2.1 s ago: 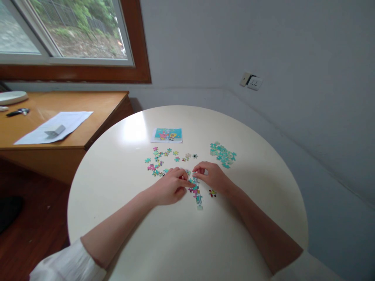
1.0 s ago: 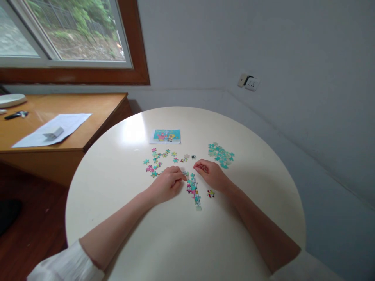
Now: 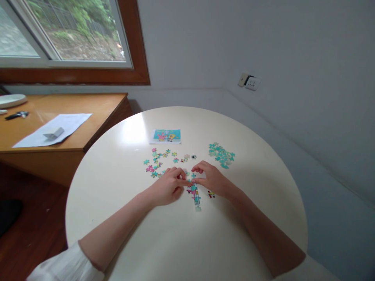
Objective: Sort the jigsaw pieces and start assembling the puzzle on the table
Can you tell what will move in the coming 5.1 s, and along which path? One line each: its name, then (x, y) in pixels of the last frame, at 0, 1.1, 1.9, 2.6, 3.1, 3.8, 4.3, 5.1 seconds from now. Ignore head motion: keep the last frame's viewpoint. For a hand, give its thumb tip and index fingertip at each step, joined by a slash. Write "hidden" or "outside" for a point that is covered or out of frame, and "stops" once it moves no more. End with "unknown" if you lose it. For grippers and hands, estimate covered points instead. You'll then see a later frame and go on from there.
teal jigsaw piece: (193, 176) (194, 176) (195, 173) (196, 171) (195, 175) (198, 176) (198, 183) (198, 183)
right hand: (194, 180)/(192, 175) (194, 174)/(190, 174) (197, 170)/(192, 171) (198, 170)/(192, 169) (196, 173)/(195, 174) (200, 177)/(194, 176) (198, 182)/(196, 183) (198, 182)/(196, 182)

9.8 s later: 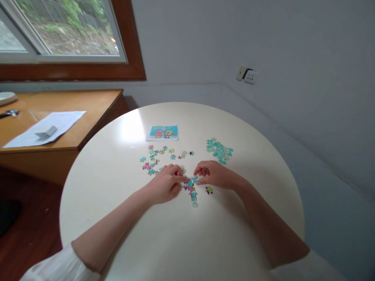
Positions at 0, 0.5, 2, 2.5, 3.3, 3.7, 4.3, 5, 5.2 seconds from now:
left hand: (177, 184)/(189, 184) (177, 183)/(190, 184) (147, 151)/(154, 148) (138, 150)/(143, 148) (158, 157)/(158, 153) (158, 158)/(159, 155) (157, 160)/(158, 159) (169, 157)/(168, 155) (170, 158)/(167, 156)
right hand: (198, 184)/(196, 178) (198, 182)/(195, 179) (199, 163)/(205, 164) (201, 163)/(208, 165) (194, 162)/(204, 165) (193, 165)/(205, 166) (193, 164)/(207, 166) (199, 155)/(203, 161) (200, 155)/(204, 161)

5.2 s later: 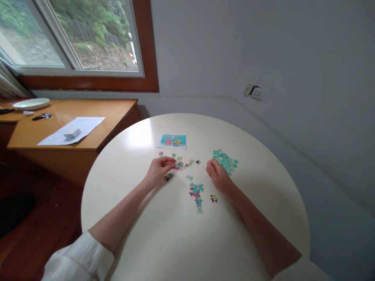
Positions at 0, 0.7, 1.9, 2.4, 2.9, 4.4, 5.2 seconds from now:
teal and yellow jigsaw piece: (176, 166) (178, 166) (188, 177) (191, 181) (200, 181) (202, 198) (202, 198)
left hand: (179, 164)/(176, 163) (178, 167)/(177, 165) (189, 179)/(186, 177) (192, 182)/(186, 179) (191, 178)/(184, 177) (193, 201)/(199, 201) (191, 200)/(198, 202)
right hand: (206, 164)/(209, 170) (204, 166)/(207, 169) (194, 178)/(190, 175) (195, 183)/(190, 183) (199, 184)/(197, 182) (203, 199)/(203, 200) (202, 200)/(202, 200)

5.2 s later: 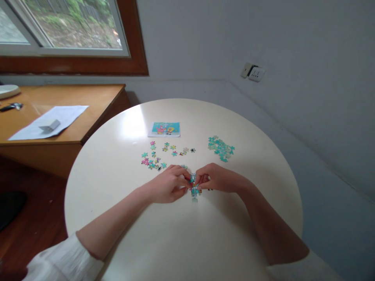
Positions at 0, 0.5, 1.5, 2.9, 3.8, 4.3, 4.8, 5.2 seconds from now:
yellow and black jigsaw piece: hidden hidden (209, 186) (203, 190) stops
left hand: (186, 190)/(193, 191) (187, 191)/(193, 192) (183, 196)/(199, 194) (185, 195)/(197, 193) (184, 194)/(197, 192) (185, 189)/(195, 189) (183, 189)/(195, 190) (181, 180)/(192, 181)
right hand: (197, 189)/(197, 190) (199, 188)/(197, 185) (204, 182)/(209, 180) (202, 189)/(204, 189) (202, 188)/(206, 188) (201, 186)/(207, 185) (200, 169)/(205, 171) (199, 164)/(203, 165)

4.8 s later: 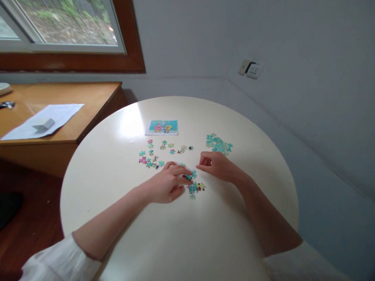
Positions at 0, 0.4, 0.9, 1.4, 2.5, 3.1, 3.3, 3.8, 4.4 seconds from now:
pale green jigsaw piece: hidden hidden (182, 165) (186, 163) (196, 161) (197, 159) (197, 160) (197, 160) (190, 163)
left hand: (181, 187)/(193, 188) (179, 178)/(190, 179) (159, 155)/(166, 155) (157, 154)/(164, 154) (160, 157)/(166, 157) (160, 157)/(166, 158) (160, 157)/(166, 158) (160, 157)/(166, 158) (165, 161)/(173, 163)
right hand: (198, 167)/(203, 168) (197, 162)/(201, 163) (196, 158)/(190, 158) (190, 163)/(187, 165) (198, 159)/(194, 159) (197, 161)/(196, 160) (197, 163)/(197, 161) (198, 162)/(195, 160) (188, 162)/(188, 161)

